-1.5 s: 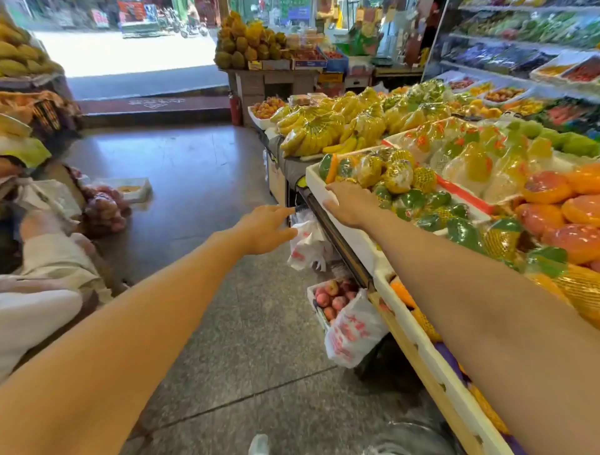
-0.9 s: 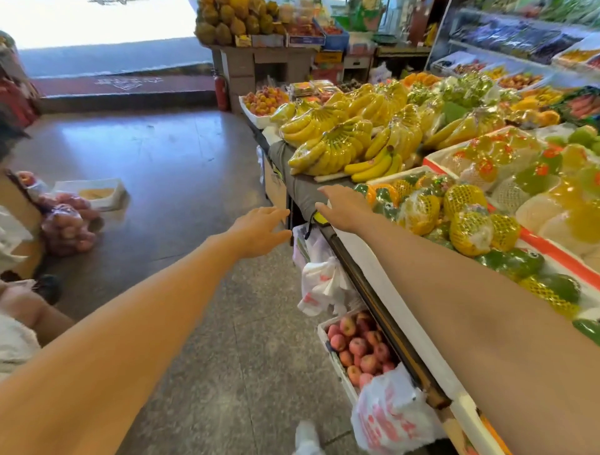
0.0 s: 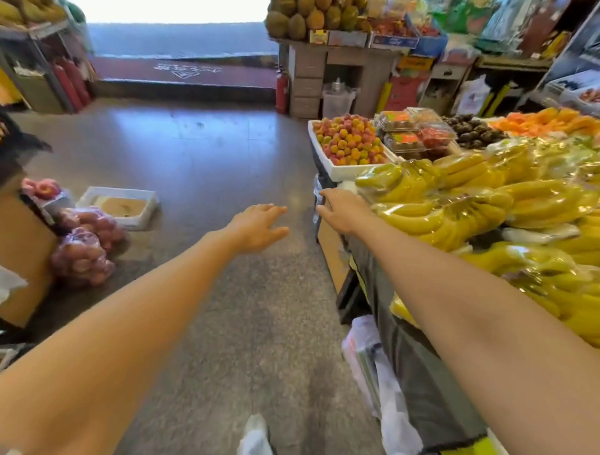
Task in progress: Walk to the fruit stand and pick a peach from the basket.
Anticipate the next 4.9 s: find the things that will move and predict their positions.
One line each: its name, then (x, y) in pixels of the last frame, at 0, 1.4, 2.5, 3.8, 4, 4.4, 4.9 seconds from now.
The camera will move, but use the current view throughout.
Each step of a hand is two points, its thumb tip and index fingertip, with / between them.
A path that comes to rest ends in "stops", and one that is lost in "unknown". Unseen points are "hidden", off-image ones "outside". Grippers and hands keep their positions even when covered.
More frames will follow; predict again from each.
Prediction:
left hand: (288, 227)/(285, 203) (152, 76)/(149, 71) outside outside outside outside outside
right hand: (317, 205)/(321, 194) (165, 71)/(167, 68) outside outside outside outside outside

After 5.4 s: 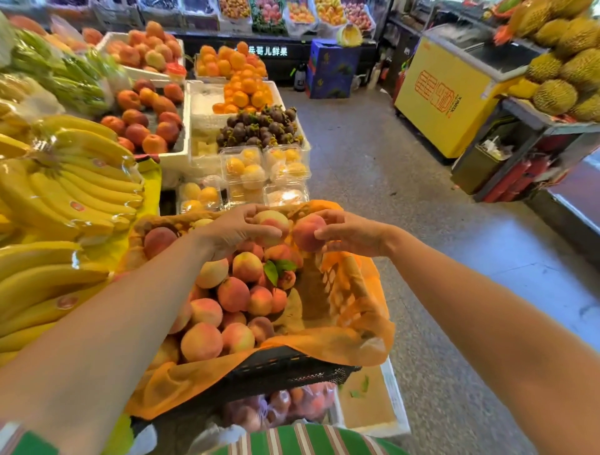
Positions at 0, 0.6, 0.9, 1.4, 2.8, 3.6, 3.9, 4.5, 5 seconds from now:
yellow-red peach: (271, 226) (254, 242) (254, 244) (265, 248) (284, 301) stops
red peach: (309, 233) (311, 317) (316, 329) (319, 323) stops
orange-red peach: (233, 294) (233, 294) (233, 294) (233, 294) (233, 294) (239, 292) (254, 274) (428, 317) (510, 430)
golden blushed peach: (212, 272) (212, 272) (212, 272) (212, 272) (212, 272) (218, 273) (221, 281) stops
left hand: (281, 235)/(282, 215) (258, 248)/(273, 236) (256, 248)/(272, 241) (269, 246)/(275, 246) (222, 251)/(226, 245) (207, 281)/(231, 258) (227, 272)/(236, 261) (427, 345)/(429, 296) (481, 431)/(474, 422)
right hand: (313, 234)/(304, 221) (317, 324)/(309, 312) (318, 325)/(317, 320) (286, 254)/(282, 239) (257, 268)/(263, 271) (230, 299)/(244, 279) (249, 276)/(259, 263) (424, 333)/(423, 302) (502, 432)/(508, 416)

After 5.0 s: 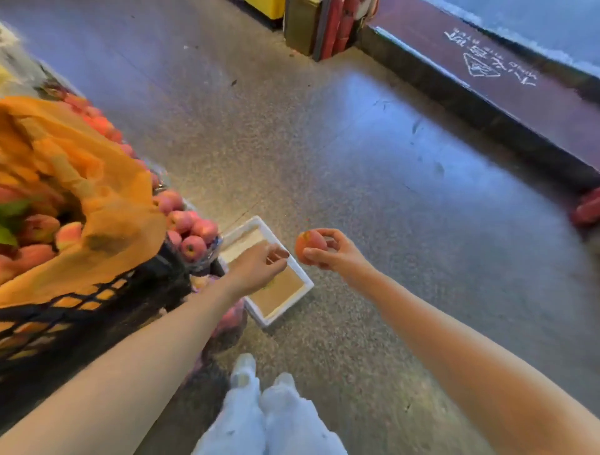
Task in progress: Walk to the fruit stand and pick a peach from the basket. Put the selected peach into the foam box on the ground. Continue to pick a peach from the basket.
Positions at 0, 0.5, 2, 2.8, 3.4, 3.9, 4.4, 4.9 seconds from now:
orange-red peach: (310, 247) (286, 279) (270, 299) stops
left hand: (289, 262)/(289, 258) (272, 296)/(272, 291) (239, 240)/(246, 233) outside outside outside outside outside
right hand: (303, 253)/(312, 236) (283, 283)/(287, 274) (250, 226)/(245, 228) outside outside outside outside outside

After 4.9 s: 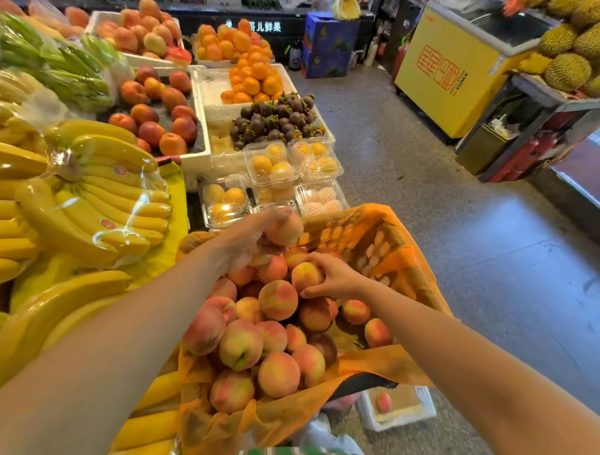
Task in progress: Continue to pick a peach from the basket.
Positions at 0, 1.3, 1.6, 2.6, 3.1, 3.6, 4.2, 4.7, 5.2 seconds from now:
pink peach: (283, 227) (323, 278) (341, 274) hidden hidden hidden hidden hidden hidden
red and yellow peach: (307, 277) (354, 344) stops
pale green and pink peach: hidden (257, 246) (257, 246) (257, 246) (262, 251) (282, 229) (310, 258) (314, 278) (355, 270)
golden blushed peach: (278, 299) (278, 299) (278, 299) (278, 299) (291, 309) (339, 275) (364, 292) (375, 312) (369, 309)
left hand: (290, 211)/(293, 220) (329, 280)/(330, 273) (349, 268)/(345, 280) (325, 252)/(329, 254) (262, 275)/(268, 232) (277, 223)/(288, 222) (317, 277)/(325, 247) (317, 295)/(324, 267) (361, 285)/(358, 257)
right hand: (300, 294)/(298, 263) (361, 344)/(349, 332) (348, 273)/(342, 258) (342, 258)/(340, 256) (289, 326)/(280, 293) (343, 255)/(329, 266) (360, 304)/(352, 266) (382, 321)/(360, 299) (394, 274)/(385, 266)

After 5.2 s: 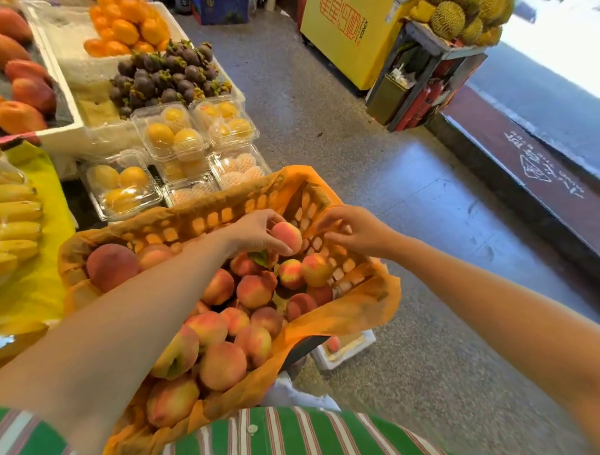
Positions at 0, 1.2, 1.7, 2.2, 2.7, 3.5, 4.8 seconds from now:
pale green and pink peach: (286, 238) (291, 254) hidden hidden hidden hidden hidden
large green-pink peach: (175, 352) (175, 352) (173, 354) (183, 330) (207, 286) (257, 250) (291, 232)
round pink-orange peach: (223, 366) (223, 366) (223, 367) (235, 341) (256, 312) (304, 255) hidden
left hand: (295, 252)/(287, 224) (247, 279)/(248, 276) (182, 371)/(200, 325) (202, 337)/(203, 307) (210, 278)/(215, 274) (264, 235)/(276, 231) (294, 229)/(290, 235)
right hand: (324, 235)/(315, 229) (281, 244)/(275, 232) (224, 360)/(217, 341) (233, 348)/(229, 322) (257, 315)/(252, 299) (307, 269)/(295, 237) (289, 243)/(292, 217)

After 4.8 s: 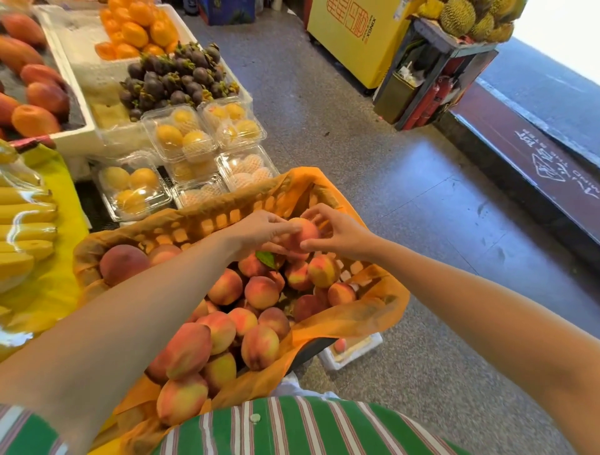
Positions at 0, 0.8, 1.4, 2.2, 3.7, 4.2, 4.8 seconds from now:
large red peach: (187, 350) (187, 350) (187, 350) (237, 272) (341, 264) (344, 275) (345, 275)
small pink-yellow peach: hidden (146, 323) (146, 323) (180, 273) (287, 242) (300, 233) (294, 250)
left hand: (303, 231)/(299, 237) (227, 213)/(238, 193) (182, 288)/(184, 282) (181, 280)/(182, 258) (301, 247)/(295, 234) (312, 235)/(303, 224) (282, 248)/(280, 248)
right hand: (299, 245)/(301, 219) (290, 225)/(294, 211) (197, 329)/(190, 310) (235, 252)/(219, 277) (342, 286)/(328, 251) (326, 265)/(318, 238) (318, 256)/(306, 237)

